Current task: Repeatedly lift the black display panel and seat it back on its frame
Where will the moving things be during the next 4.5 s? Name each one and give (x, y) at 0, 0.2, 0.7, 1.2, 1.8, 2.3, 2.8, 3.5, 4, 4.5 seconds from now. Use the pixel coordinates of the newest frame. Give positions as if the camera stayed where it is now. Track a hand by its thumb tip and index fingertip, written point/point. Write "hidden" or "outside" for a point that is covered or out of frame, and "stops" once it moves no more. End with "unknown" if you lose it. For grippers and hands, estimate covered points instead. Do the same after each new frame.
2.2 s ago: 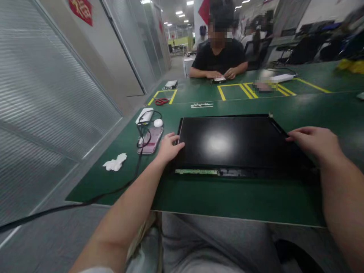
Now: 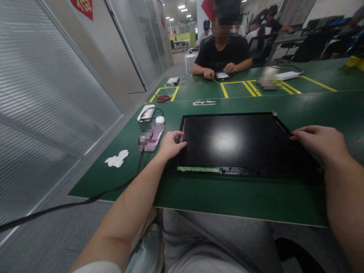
left hand: (184, 143)/(184, 135) (184, 143)/(184, 135) (179, 143)/(183, 136) (178, 144)/(184, 135) stops
right hand: (293, 134)/(294, 137) (294, 134)/(295, 137) (294, 134)/(294, 136) (295, 134)/(295, 136) (295, 134)/(294, 135) (295, 133)/(293, 135) (293, 133)/(291, 135) (290, 142)/(285, 137) (291, 144)/(282, 138) (292, 144)/(282, 138)

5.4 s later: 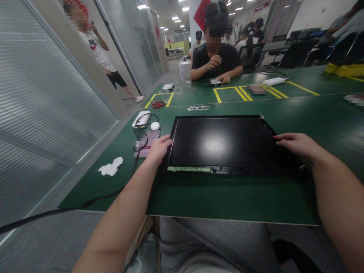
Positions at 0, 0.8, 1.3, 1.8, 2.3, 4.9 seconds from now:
black display panel: (225, 141) (225, 139) (224, 139) (224, 138) (227, 130) hidden
left hand: (172, 142)/(175, 136) (178, 136)/(170, 133) (176, 135)/(177, 134) (178, 138)/(177, 131) (176, 134)/(174, 126) (179, 149)/(180, 143)
right hand: (276, 143)/(273, 140) (275, 143)/(273, 140) (276, 143)/(272, 140) (275, 143)/(272, 140) (278, 133)/(280, 130) unknown

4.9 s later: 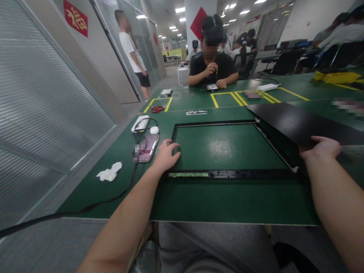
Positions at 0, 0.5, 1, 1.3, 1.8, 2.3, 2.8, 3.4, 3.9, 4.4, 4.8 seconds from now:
black display panel: hidden hidden (291, 119) (263, 119) (232, 133) (219, 136) (220, 141) (223, 142) stops
left hand: (178, 153)/(179, 147) (178, 153)/(179, 147) (177, 151)/(177, 143) (173, 139)/(172, 135) (171, 140)/(171, 133) (170, 138)/(166, 131) (171, 140)/(168, 134) (176, 142)/(173, 137) stops

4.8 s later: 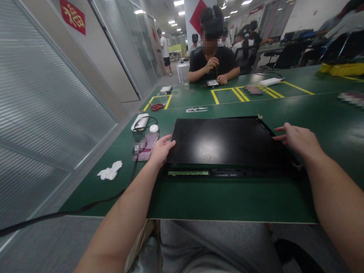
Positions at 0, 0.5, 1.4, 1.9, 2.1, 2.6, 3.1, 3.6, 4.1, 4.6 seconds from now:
right hand: (284, 126)/(274, 133) (283, 127)/(274, 134) (281, 128)/(273, 135) (281, 129)/(275, 136) (281, 129)/(274, 136) (280, 131)/(275, 136) stops

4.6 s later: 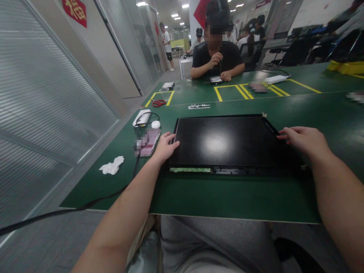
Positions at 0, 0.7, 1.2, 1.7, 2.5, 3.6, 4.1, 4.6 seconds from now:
left hand: (179, 143)/(177, 136) (179, 145)/(178, 138) (179, 145)/(178, 138) (180, 145)/(178, 134) (184, 164)/(184, 146) (178, 166)/(186, 141) (177, 165)/(186, 143) (179, 147)/(180, 136)
right hand: (283, 131)/(279, 135) (283, 132)/(279, 135) (282, 132)/(278, 134) (281, 133)/(279, 135) (281, 137)/(276, 137) (285, 145)/(274, 138) stops

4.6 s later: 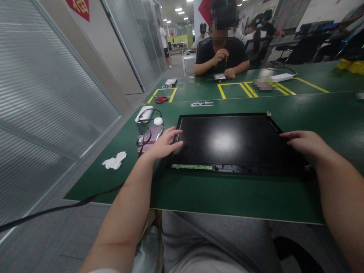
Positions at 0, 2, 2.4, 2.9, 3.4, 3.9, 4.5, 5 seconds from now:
left hand: (182, 144)/(182, 133) (174, 141)/(179, 139) (174, 142)/(179, 139) (174, 142)/(178, 139) (174, 142)/(179, 139) (174, 142)/(179, 139) (174, 141)/(176, 134) (174, 142)/(175, 139)
right hand: (287, 144)/(279, 138) (287, 144)/(278, 138) (291, 145)/(283, 141) (293, 150)/(283, 145) (297, 155)/(284, 143) (297, 155)/(284, 143) (287, 143)/(284, 143) (285, 141)/(282, 137)

